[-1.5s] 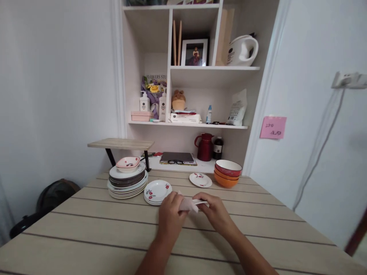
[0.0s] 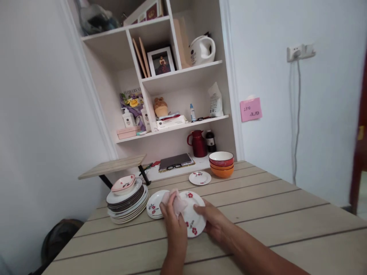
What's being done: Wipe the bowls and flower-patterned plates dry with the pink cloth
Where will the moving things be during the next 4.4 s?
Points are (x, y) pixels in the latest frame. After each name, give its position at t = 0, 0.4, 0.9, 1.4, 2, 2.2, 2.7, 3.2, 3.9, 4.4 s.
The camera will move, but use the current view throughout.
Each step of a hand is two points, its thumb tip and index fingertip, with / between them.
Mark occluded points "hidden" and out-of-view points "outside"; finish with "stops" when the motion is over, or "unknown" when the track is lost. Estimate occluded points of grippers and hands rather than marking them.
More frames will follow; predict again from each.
small white plate with red flowers: (190, 213) (191, 204) (193, 204) (195, 205) (193, 207) (191, 203) (194, 207) (192, 214) (192, 214) (193, 211)
pink cloth: (177, 202) (200, 208) (198, 208) (194, 207) (191, 206) (202, 211) (193, 205) (189, 204) (197, 212) (199, 211)
left hand: (176, 213)/(176, 194) (199, 218)/(193, 196) (195, 216)/(198, 204) (188, 213)/(192, 206) (186, 211)/(188, 201) (198, 216)/(202, 204) (189, 214)/(191, 204) (183, 212)/(185, 202) (189, 214)/(194, 204) (192, 216)/(197, 204)
right hand: (192, 206)/(191, 198) (199, 196)/(196, 195) (201, 195)/(197, 194) (201, 195)/(197, 193) (199, 196)/(195, 195) (200, 194)/(196, 196) (198, 197)/(194, 196) (194, 199)/(190, 200) (193, 200)/(191, 202) (197, 198)/(194, 199)

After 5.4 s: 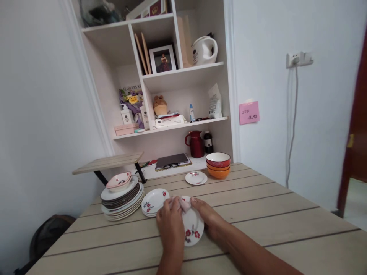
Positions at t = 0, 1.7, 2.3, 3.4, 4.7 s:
small white plate with red flowers: (188, 222) (190, 214) (191, 206) (193, 206) (191, 213)
pink cloth: (182, 204) (193, 204) (200, 211) (191, 201) (183, 208)
left hand: (176, 210)/(179, 199) (183, 210)/(188, 195) (200, 223)/(201, 207) (194, 215)/(191, 197) (174, 212)/(175, 199)
right hand: (188, 197)/(186, 204) (193, 195)/(190, 198) (198, 194)/(191, 198) (198, 192)/(193, 194) (194, 197)/(189, 198)

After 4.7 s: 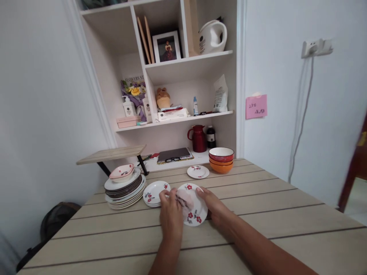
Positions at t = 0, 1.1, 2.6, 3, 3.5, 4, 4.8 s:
small white plate with red flowers: (192, 205) (195, 200) (190, 201) (193, 194) (194, 198) (192, 200) (191, 194)
pink cloth: (184, 199) (196, 200) (192, 197) (200, 198) (191, 195) (185, 193) (200, 199)
left hand: (175, 203)/(177, 191) (191, 210)/(196, 201) (190, 203)/(196, 198) (193, 207)/(199, 203) (185, 205)/(190, 198) (182, 203)/(187, 194) (192, 208)/(200, 201)
right hand: (195, 189)/(190, 191) (198, 186)/(196, 187) (194, 186)/(193, 189) (202, 183)/(200, 185) (200, 184)/(198, 186) (197, 186)/(194, 188) (199, 183)/(198, 186)

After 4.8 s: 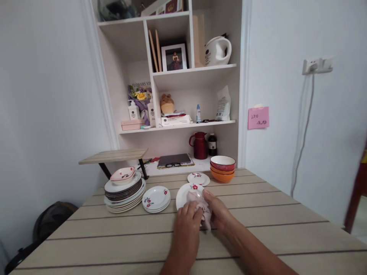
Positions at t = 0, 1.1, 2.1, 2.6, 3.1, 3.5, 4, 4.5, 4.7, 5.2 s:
small white plate with red flowers: (192, 202) (191, 206) (191, 209) (189, 209) (190, 211) (191, 213) (194, 205) (191, 214) (189, 217) (188, 211)
pink cloth: (200, 207) (195, 207) (183, 201) (185, 201) (192, 206) (187, 202) (192, 202) (197, 208) (184, 199) (193, 206)
left hand: (192, 216)/(201, 210) (195, 219)/(198, 211) (183, 210)/(185, 201) (185, 211)/(189, 200) (193, 217)/(197, 207) (185, 211)/(188, 201) (190, 213)/(197, 209) (194, 215)/(202, 210) (182, 207)/(188, 201) (190, 211)/(196, 204)
right hand: (200, 191)/(199, 194) (199, 193)/(196, 195) (197, 194)/(193, 196) (195, 195)/(192, 197) unknown

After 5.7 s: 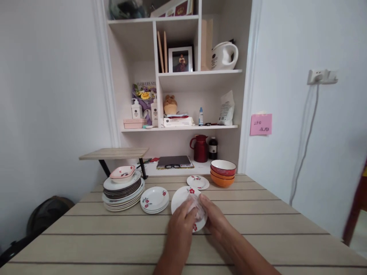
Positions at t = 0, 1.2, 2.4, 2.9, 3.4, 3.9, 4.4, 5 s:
small white plate with red flowers: (189, 208) (187, 213) (191, 211) (191, 210) (187, 219) (192, 204) (188, 215) (186, 210)
pink cloth: (196, 207) (194, 209) (195, 214) (182, 206) (182, 201) (202, 216) (190, 206) (201, 218)
left hand: (189, 216)/(197, 209) (187, 216)/(195, 206) (189, 217)/(198, 210) (180, 212)/(185, 203) (177, 209)/(183, 198) (202, 221)/(209, 216) (188, 211)/(195, 203) (198, 219)/(206, 214)
right hand: (198, 195)/(195, 197) (194, 196)/(192, 199) (197, 196)/(195, 199) (199, 196)/(195, 199) (191, 198)/(187, 202) (203, 191)/(195, 194) (195, 197)/(190, 201) (196, 196)/(193, 201)

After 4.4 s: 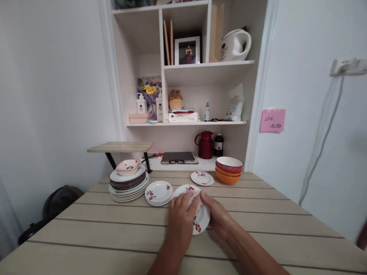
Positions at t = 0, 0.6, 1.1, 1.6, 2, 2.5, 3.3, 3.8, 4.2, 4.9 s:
small white plate with red flowers: (191, 209) (190, 204) (205, 197) (206, 195) (206, 193) (196, 206) (189, 204) (186, 207) stops
pink cloth: (193, 200) (204, 213) (163, 195) (190, 213) (198, 222) (165, 195) (194, 204) (194, 209) (187, 199) (184, 199)
left hand: (191, 206)/(199, 197) (202, 214)/(210, 209) (162, 193)/(163, 185) (197, 204)/(197, 197) (201, 210)/(200, 203) (163, 193)/(162, 186) (191, 215)/(196, 197) (189, 213)/(199, 209) (184, 204)/(190, 197) (182, 203)/(187, 194)
right hand: (199, 191)/(194, 196) (200, 191)/(197, 196) (207, 187)/(204, 184) (209, 187)/(207, 184) (212, 184)/(210, 182) (200, 191)/(199, 191) (198, 193)/(188, 195) (196, 195)/(187, 199) (196, 194)/(185, 195) (197, 193)/(185, 194)

